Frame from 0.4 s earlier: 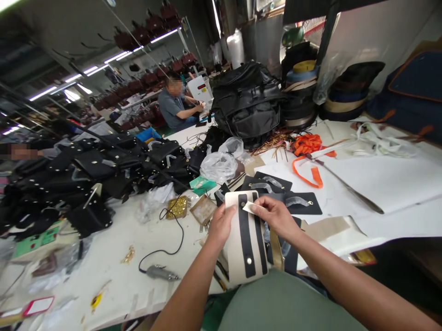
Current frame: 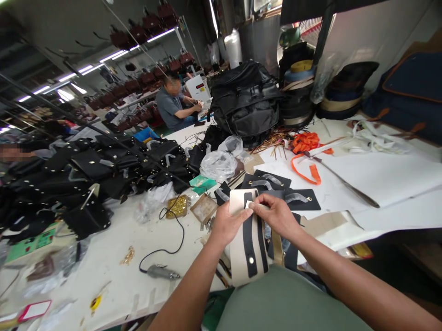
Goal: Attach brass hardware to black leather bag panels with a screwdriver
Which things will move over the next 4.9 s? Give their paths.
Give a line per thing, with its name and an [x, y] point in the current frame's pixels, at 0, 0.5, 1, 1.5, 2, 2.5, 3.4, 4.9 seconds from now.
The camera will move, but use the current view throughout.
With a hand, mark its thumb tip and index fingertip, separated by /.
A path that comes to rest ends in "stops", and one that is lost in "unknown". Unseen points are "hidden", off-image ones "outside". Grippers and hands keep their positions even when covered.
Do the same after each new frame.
small white cleaning block: [249, 205] [250, 209] [251, 226] [237, 249] [241, 226] [235, 244] [228, 238] outside
black and beige bag panel with handle: [247, 237] [242, 241] [235, 241] [230, 257] [238, 236] [210, 218] [207, 212] [419, 274]
left hand: [250, 208]/[247, 203] [250, 211]/[248, 211] [227, 205]/[227, 199] [223, 215]/[222, 210] [236, 254]/[243, 240] [220, 234]/[226, 226] [227, 238]/[226, 230] [382, 277]/[374, 272]
right hand: [251, 204]/[255, 209] [253, 211]/[257, 218] [250, 225]/[255, 230] [235, 243]/[243, 248] [241, 223]/[246, 226] [235, 242]/[241, 243] [228, 243]/[234, 243] outside

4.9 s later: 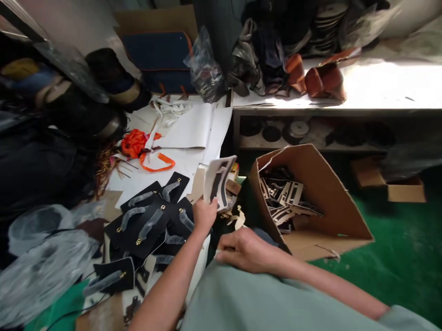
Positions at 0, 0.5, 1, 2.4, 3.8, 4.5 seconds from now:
small white cleaning block: [218, 254] [213, 241] [185, 243] [147, 233] [168, 253] [170, 231]
black and beige bag panel with handle: [218, 182] [299, 181] hidden hidden hidden hidden
black and beige bag panel with handle: [185, 219] [185, 219] [188, 229] [173, 255] [178, 258] [159, 235]
left hand: [218, 199]/[217, 199] [228, 188]/[224, 178] [179, 257]/[177, 251] [144, 264]/[149, 233] [137, 255]/[136, 241] [154, 269]/[164, 253]
right hand: [221, 246]/[227, 251] [215, 243]/[216, 244] [180, 246]/[193, 249] [140, 237]/[165, 234] [166, 255]/[180, 253] [168, 237]/[185, 233]

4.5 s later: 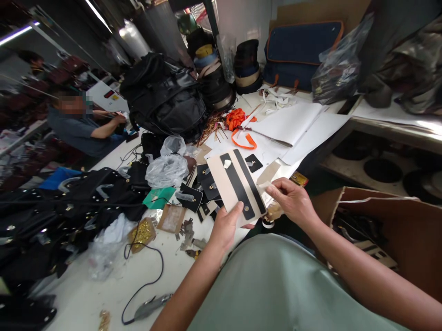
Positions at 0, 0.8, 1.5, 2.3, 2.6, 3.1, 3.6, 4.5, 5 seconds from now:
small white cleaning block: [264, 187] [253, 204] [263, 229] [274, 210] [255, 200] [256, 195] [243, 178] [249, 181] [251, 185]
black and beige bag panel with handle: [236, 187] [236, 178] [240, 166] [366, 250] stops
black and beige bag panel with handle: [220, 180] [220, 180] [220, 180] [220, 180] [220, 180] [217, 177] [232, 202] [250, 201] [247, 204]
left hand: [245, 202]/[245, 199] [256, 202]/[250, 196] [258, 180]/[253, 174] [246, 202]/[247, 204] [226, 194]/[226, 186] [223, 176]/[228, 173] [226, 188]/[230, 185] [244, 179]/[247, 179] [250, 184]/[251, 186]
right hand: [265, 189]/[270, 197] [254, 208]/[264, 217] [264, 230]/[274, 240] [273, 209]/[275, 216] [253, 202]/[254, 204] [253, 192]/[260, 201] [242, 179]/[245, 185] [248, 181]/[258, 190] [249, 187]/[256, 194]

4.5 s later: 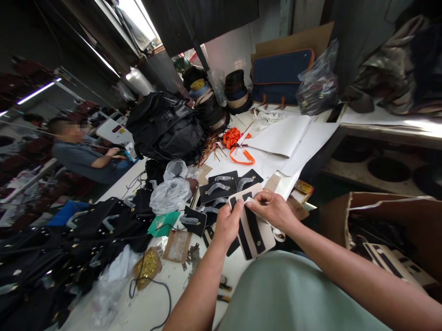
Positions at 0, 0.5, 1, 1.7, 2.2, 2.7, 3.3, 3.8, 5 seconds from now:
small white cleaning block: [249, 201] [251, 205] [273, 214] [307, 228] [291, 230] [275, 232] [285, 254] [276, 230] hidden
black and beige bag panel with handle: [252, 222] [248, 227] [256, 227] [292, 210] [270, 223] [251, 216] [261, 211] [259, 204] [268, 195]
left hand: [243, 201]/[247, 199] [250, 205]/[252, 206] [248, 199]/[248, 199] [285, 181]/[283, 182] [267, 234]/[269, 221] [252, 225]/[255, 225] [258, 224]/[262, 220] [267, 225]/[266, 219] [273, 222]/[269, 215]
right hand: [247, 202]/[258, 209] [249, 207]/[258, 214] [262, 216]/[268, 220] [308, 227]/[311, 236] [279, 218]/[279, 219] [273, 227]/[277, 238] [282, 245]/[291, 261] [275, 225]/[284, 238] [272, 227]/[285, 237]

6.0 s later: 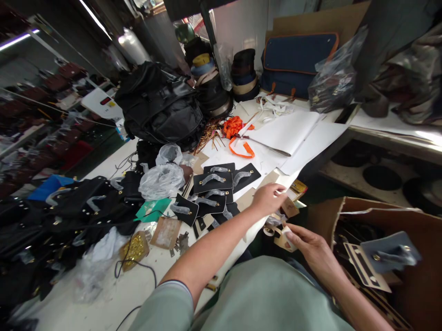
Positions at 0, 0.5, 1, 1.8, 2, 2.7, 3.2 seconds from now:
small white cleaning block: [288, 234] [291, 237] [280, 215] [244, 195] [247, 194] [248, 204] hidden
black and beige bag panel with handle: [244, 177] [247, 172] [239, 171] [243, 214] [249, 220] [243, 240] [203, 213]
left hand: [287, 195]/[286, 190] [255, 182]/[252, 169] [241, 171]/[243, 165] [239, 198]/[243, 188] [244, 200]/[248, 188] [246, 206]/[247, 199] [204, 205]/[205, 198]
right hand: [287, 232]/[282, 232] [289, 228]/[285, 233] [278, 207]/[280, 219] [244, 191]/[250, 201] [246, 193]/[253, 201] [247, 210]/[251, 212] unknown

